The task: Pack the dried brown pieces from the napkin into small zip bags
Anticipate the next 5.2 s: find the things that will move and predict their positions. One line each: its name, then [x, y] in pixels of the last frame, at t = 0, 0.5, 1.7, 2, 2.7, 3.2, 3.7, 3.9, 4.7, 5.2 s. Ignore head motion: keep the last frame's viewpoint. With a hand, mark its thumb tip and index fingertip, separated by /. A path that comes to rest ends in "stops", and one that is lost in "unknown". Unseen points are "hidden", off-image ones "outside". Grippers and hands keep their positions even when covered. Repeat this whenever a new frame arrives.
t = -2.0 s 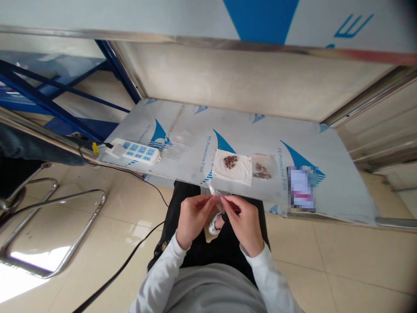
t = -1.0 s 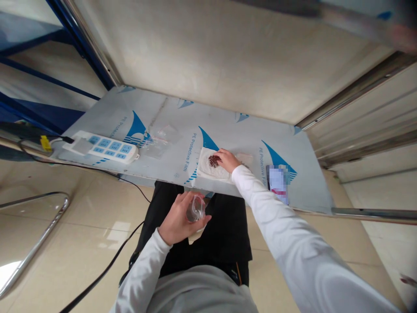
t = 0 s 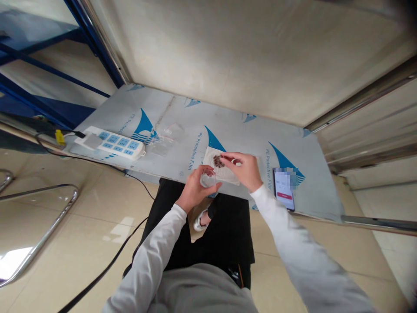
small clear zip bag: [208, 179] [209, 179] [207, 180] [208, 185] [214, 200] [220, 205] [234, 202] [248, 181] [253, 167] [253, 167]
small clear zip bag: hidden hidden hidden hidden hidden hidden hidden hidden [197, 167] [215, 187]
left hand: [219, 184]/[212, 171] [219, 184]/[213, 171] [219, 184]/[213, 172] [222, 188]/[214, 173] [206, 196]/[206, 197] [222, 198]/[220, 200] [233, 186]/[234, 195] [204, 162]/[206, 164] [197, 176]/[198, 167] [210, 183]/[210, 183]
right hand: [221, 159]/[219, 155] [218, 170]/[214, 166] [219, 174]/[212, 172] [209, 184]/[203, 183] [222, 202]/[224, 189] [225, 201]/[221, 200] [241, 194]/[235, 191] [252, 171]/[250, 168] [200, 164]/[198, 162] [225, 186]/[222, 176]

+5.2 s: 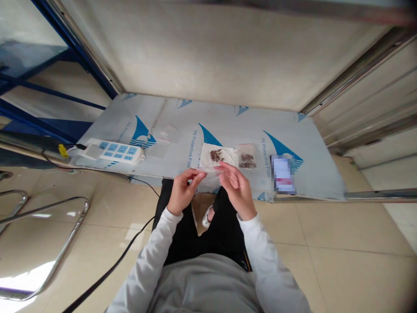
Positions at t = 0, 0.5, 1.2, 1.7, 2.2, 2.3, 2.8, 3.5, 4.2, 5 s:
small clear zip bag: [210, 178] [211, 184] [205, 182] [201, 187] [201, 181] [203, 180] [205, 174] [206, 173] [200, 173] [199, 173]
left hand: [205, 175]/[206, 175] [211, 179]/[212, 178] [211, 185]/[208, 174] [209, 186]/[204, 178] [209, 180]/[206, 173] [210, 179]/[206, 171] [213, 173]/[210, 166] [213, 171]/[210, 164] [208, 169]/[204, 164] [209, 171]/[203, 164]
right hand: [218, 175]/[215, 167] [214, 185]/[211, 178] [215, 173]/[212, 172] [218, 156]/[214, 153] unknown

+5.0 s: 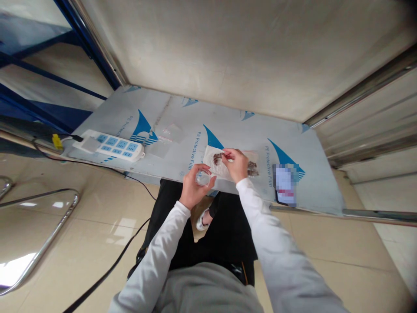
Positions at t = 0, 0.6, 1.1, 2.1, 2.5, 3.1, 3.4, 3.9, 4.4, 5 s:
small clear zip bag: [203, 178] [203, 180] [199, 179] [214, 192] [216, 207] [222, 204] [223, 202] [220, 199] [255, 162] [250, 162]
small clear zip bag: hidden hidden hidden hidden [164, 149] [164, 149] [164, 149] [164, 149] [158, 151] [201, 179]
left hand: [214, 177]/[208, 169] [212, 178]/[209, 171] [209, 176]/[204, 170] [212, 185]/[211, 180] [215, 201]/[215, 200] [224, 202]/[221, 204] [223, 199]/[225, 202] [219, 194]/[221, 196] [172, 154]/[168, 148] [198, 192]/[200, 186]
right hand: [223, 158]/[221, 153] [218, 166]/[214, 163] [221, 155]/[218, 154] [222, 191]/[221, 190] [221, 200]/[220, 203] [228, 201]/[224, 203] [230, 199]/[229, 201] [228, 195]/[224, 196] [262, 153]/[265, 150] [201, 174]/[197, 176]

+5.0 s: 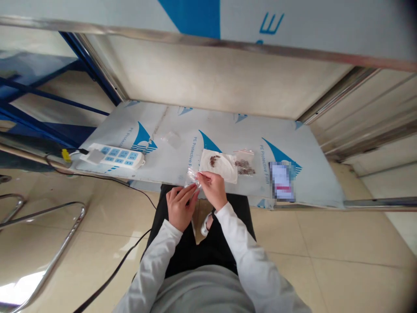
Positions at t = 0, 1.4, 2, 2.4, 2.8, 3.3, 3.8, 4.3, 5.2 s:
small clear zip bag: [194, 178] [201, 191] [204, 197] [197, 194] [191, 191] [196, 181] [202, 182] [198, 182] [203, 185]
left hand: [195, 192]/[196, 186] [206, 190]/[206, 195] [212, 205]/[207, 180] [204, 194]/[199, 185] [200, 192]/[194, 183] [204, 181]/[199, 172] [211, 184]/[208, 172] [208, 183]/[203, 173] [214, 190]/[207, 174]
right hand: [196, 175]/[193, 177] [206, 195]/[203, 195] [209, 195]/[205, 198] [213, 165]/[212, 159] [213, 162]/[210, 162] [213, 160]/[211, 159] [204, 180]/[200, 175] [209, 168]/[206, 167] [203, 194]/[205, 192]

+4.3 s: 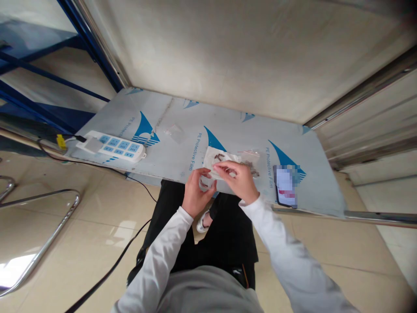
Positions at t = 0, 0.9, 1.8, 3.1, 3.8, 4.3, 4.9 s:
small clear zip bag: [205, 183] [211, 186] [219, 198] [244, 168] [256, 160] stops
small clear zip bag: [175, 133] [175, 133] [175, 133] [175, 133] [175, 133] [176, 141] [198, 190]
left hand: [214, 184]/[209, 172] [220, 192]/[214, 174] [216, 195]/[215, 191] [216, 175]/[217, 166] [195, 165]/[193, 156] [181, 150]/[182, 151] [188, 198]/[191, 193]
right hand: [216, 168]/[213, 166] [209, 196]/[211, 194] [223, 197]/[224, 201] [246, 165]/[245, 166] [260, 155]/[268, 149] [244, 176]/[242, 169] [203, 184]/[198, 180]

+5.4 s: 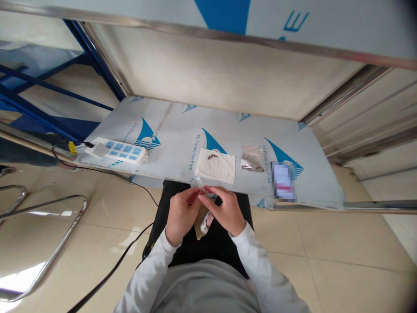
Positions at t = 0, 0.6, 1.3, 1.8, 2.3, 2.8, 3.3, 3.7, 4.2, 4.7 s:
small clear zip bag: [203, 193] [207, 196] [195, 194] [199, 184] [203, 184] [193, 181] [192, 180] [201, 181] [203, 190] [208, 194]
bunch of dried brown pieces: [212, 156] [212, 156] [211, 156] [212, 154] [203, 165] [192, 179] [191, 179] [201, 177] hidden hidden
left hand: [204, 194]/[206, 191] [211, 202]/[213, 184] [208, 198]/[202, 184] [210, 185]/[203, 173] [215, 185]/[212, 175] [208, 182]/[199, 169] [206, 181]/[198, 167] [214, 184]/[208, 168] [201, 190]/[201, 180] [204, 190]/[204, 189]
right hand: [204, 197]/[201, 189] [210, 194]/[211, 204] [215, 157]/[210, 157] [213, 158]/[211, 156] [207, 181]/[204, 185] [209, 157]/[208, 158] [206, 158]/[208, 159] [203, 185]/[203, 184] [214, 192]/[210, 192] [215, 194]/[214, 184]

